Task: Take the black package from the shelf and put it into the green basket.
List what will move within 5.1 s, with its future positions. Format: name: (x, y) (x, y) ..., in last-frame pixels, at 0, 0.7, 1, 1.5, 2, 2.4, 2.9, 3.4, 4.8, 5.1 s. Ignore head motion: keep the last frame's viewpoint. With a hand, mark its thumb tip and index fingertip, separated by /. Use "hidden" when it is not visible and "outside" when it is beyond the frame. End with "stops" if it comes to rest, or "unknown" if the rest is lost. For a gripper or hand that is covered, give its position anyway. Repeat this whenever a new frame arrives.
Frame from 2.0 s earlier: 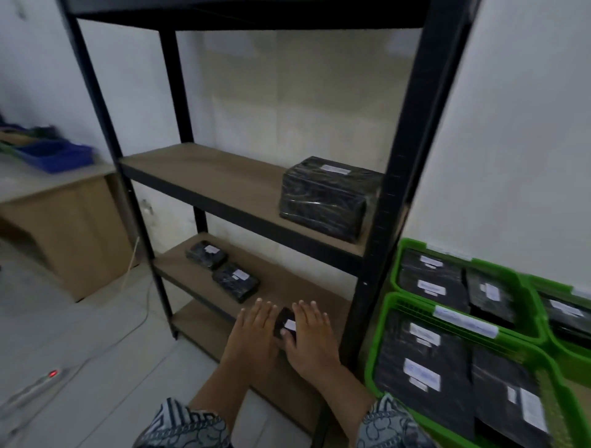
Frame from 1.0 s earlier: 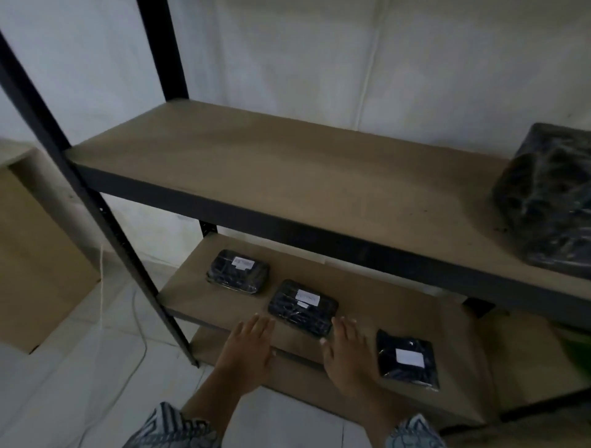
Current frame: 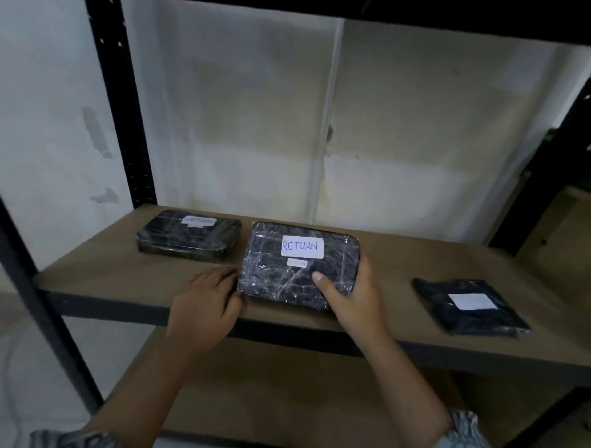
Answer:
black package labeled RETURN: (299, 265) (331, 237) (410, 197) outside hidden hidden outside outside outside outside
left hand: (237, 291)/(237, 281) (244, 278)/(240, 268) (278, 226)/(270, 223) outside/(517, 128) unknown
right hand: (311, 274)/(341, 249) (355, 234)/(385, 216) (450, 190)/(486, 171) outside unknown

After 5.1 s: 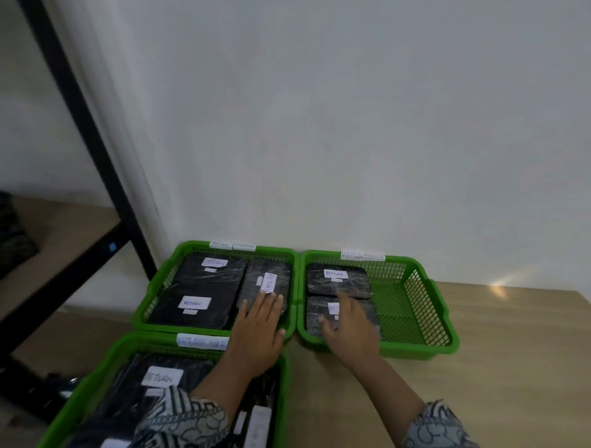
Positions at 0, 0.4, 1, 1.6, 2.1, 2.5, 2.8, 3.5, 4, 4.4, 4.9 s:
left hand: (283, 328)/(277, 303) (138, 434)/(149, 398) outside outside outside outside outside outside outside outside outside
right hand: (320, 312)/(339, 285) (158, 409)/(198, 349) outside outside outside outside outside outside outside outside outside

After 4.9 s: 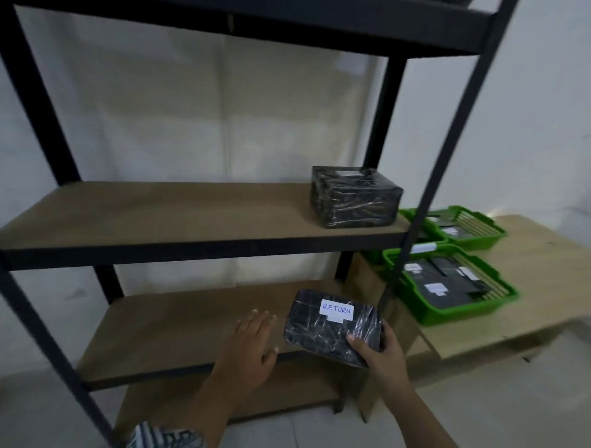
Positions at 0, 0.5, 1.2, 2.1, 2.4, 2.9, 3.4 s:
black package labeled RETURN: (332, 327) (482, 322) (572, 253) (489, 210) (478, 216) (467, 222) (477, 217)
left hand: (274, 348)/(272, 322) (418, 323)/(416, 290) (519, 253)/(511, 233) (460, 226)/(446, 218) (447, 241)/(429, 231) (449, 229)/(436, 213) (465, 222)/(444, 211)
right hand: (347, 338)/(367, 314) (499, 337)/(519, 323) (584, 260)/outside (489, 212)/(505, 214) (479, 218)/(494, 221) (470, 227)/(479, 235) (475, 220)/(479, 223)

